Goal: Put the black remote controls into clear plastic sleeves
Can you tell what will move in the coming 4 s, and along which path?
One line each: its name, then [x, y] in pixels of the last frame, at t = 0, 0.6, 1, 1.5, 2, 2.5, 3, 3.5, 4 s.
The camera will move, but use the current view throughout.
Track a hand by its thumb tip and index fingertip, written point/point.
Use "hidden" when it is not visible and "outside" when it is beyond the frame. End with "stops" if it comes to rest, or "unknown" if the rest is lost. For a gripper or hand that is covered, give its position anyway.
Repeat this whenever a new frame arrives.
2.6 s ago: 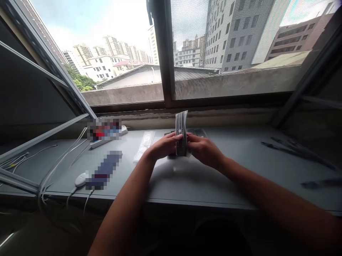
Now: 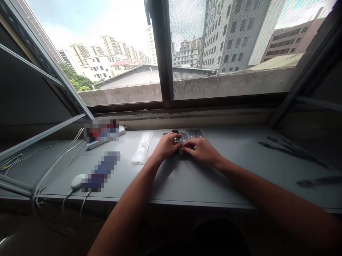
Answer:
clear plastic sleeve: [142, 147] [142, 147] [142, 147] [142, 147] [142, 147] [142, 146] [144, 137] [162, 128] [163, 133]
left hand: [180, 144]/[183, 138] [178, 138]/[180, 139] [177, 140]/[179, 141] [176, 138]/[177, 142] [161, 135]/[157, 134] [158, 138]/[152, 139] [156, 136]/[152, 131] [166, 124]/[164, 119] [163, 121]/[163, 118]
right hand: [185, 149]/[182, 149] [183, 156]/[180, 153] [183, 155]/[179, 152] [179, 158]/[175, 151] [178, 159]/[175, 152] [179, 158]/[174, 152] [179, 158]/[174, 152] [178, 156]/[172, 148] [175, 163]/[169, 159]

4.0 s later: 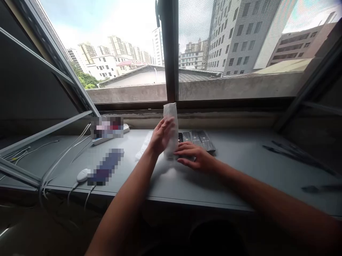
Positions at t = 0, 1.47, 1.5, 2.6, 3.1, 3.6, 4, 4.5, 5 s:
left hand: [168, 121]/[168, 118] [177, 131]/[175, 127] [177, 131]/[175, 127] [180, 133]/[179, 133] [181, 134]/[179, 134] [176, 126]/[180, 132] [168, 122]/[175, 125] [167, 125]/[174, 125] [160, 125]/[168, 124]
right hand: [179, 162]/[172, 157] [187, 145]/[181, 138] [187, 144]/[181, 138] [186, 146]/[180, 137] [186, 146]/[180, 136] [186, 147]/[181, 140] [184, 149]/[179, 143] [181, 158]/[175, 146] [181, 158]/[176, 135]

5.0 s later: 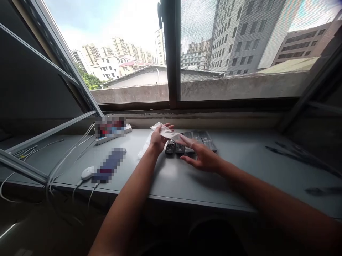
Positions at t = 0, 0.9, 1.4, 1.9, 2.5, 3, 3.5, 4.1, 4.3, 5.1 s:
clear plastic sleeve: [172, 135] [169, 135] [169, 137] [168, 137] [168, 138] [171, 133] [169, 132] [164, 130] [165, 130] [164, 133]
left hand: [162, 125]/[169, 124] [155, 125]/[164, 123] [153, 128]/[162, 124] [152, 128]/[160, 125] [152, 129]/[159, 126] [152, 120]/[165, 122] [167, 124]/[168, 124] [156, 124]/[156, 123] [156, 124]/[157, 124] [158, 125]/[157, 127]
right hand: [183, 158]/[178, 135] [183, 159]/[179, 134] [184, 160]/[176, 139] [183, 159]/[177, 137] [183, 158]/[174, 143] [186, 153]/[178, 135] [185, 153]/[178, 136] [187, 150]/[180, 140] [184, 160]/[179, 148] [180, 169]/[174, 163]

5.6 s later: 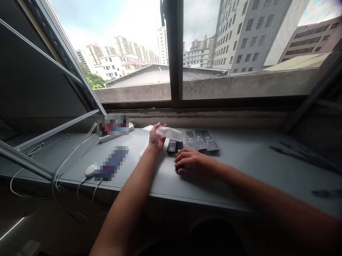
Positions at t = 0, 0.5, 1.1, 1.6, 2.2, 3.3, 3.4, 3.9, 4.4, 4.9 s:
black remote control: [180, 155] [184, 147] [190, 135] [199, 136] [200, 137] [201, 137] [203, 136] [199, 137] [197, 138] [197, 139]
right hand: [180, 173]/[175, 170] [183, 152]/[183, 153] [193, 137]/[196, 134] [197, 139]/[195, 134] [201, 132]/[194, 133] [204, 131]/[194, 131] [203, 130]/[195, 130] [199, 131]/[197, 133] [198, 131]/[192, 134] [198, 135]/[190, 136]

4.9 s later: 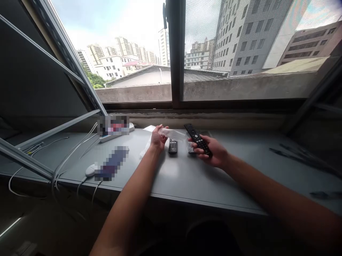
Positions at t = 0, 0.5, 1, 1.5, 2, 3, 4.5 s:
clear plastic sleeve: [166, 132] [167, 133] [167, 132] [167, 132] [167, 132] [165, 131] [159, 131]
left hand: [162, 125]/[162, 128] [162, 125]/[161, 128] [163, 125]/[162, 128] [163, 125]/[161, 127] [162, 125]/[161, 128] [159, 126]/[159, 128] [153, 126]/[155, 127]
right hand: [198, 136]/[191, 137] [199, 132]/[195, 136] [198, 135]/[194, 135] [198, 133]/[193, 135] [199, 135]/[191, 135] [190, 148]/[190, 142] [193, 137]/[190, 133]

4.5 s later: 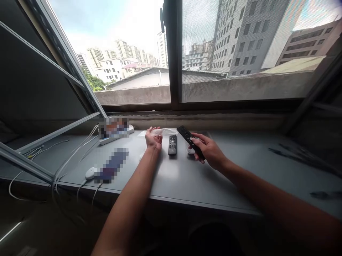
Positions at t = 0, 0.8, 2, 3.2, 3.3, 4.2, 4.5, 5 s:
clear plastic sleeve: [159, 132] [162, 128] [166, 124] [168, 127] [170, 126] [165, 135] [169, 134] [162, 132]
black remote control: [191, 142] [186, 145] [185, 141] [177, 141] [179, 141] [174, 144] [173, 139] [166, 134]
left hand: [152, 127]/[154, 128] [166, 124]/[168, 125] [181, 132]/[183, 130] [173, 125]/[176, 124] [176, 126]/[178, 127] [164, 123]/[166, 125] [172, 125]/[173, 126] [163, 126]/[162, 126]
right hand: [192, 138]/[189, 135] [187, 145]/[183, 142] [188, 145]/[187, 134] [182, 151]/[183, 154] [183, 150]/[183, 151] [181, 154]/[182, 154] [183, 151]/[182, 141] [183, 157]/[176, 149]

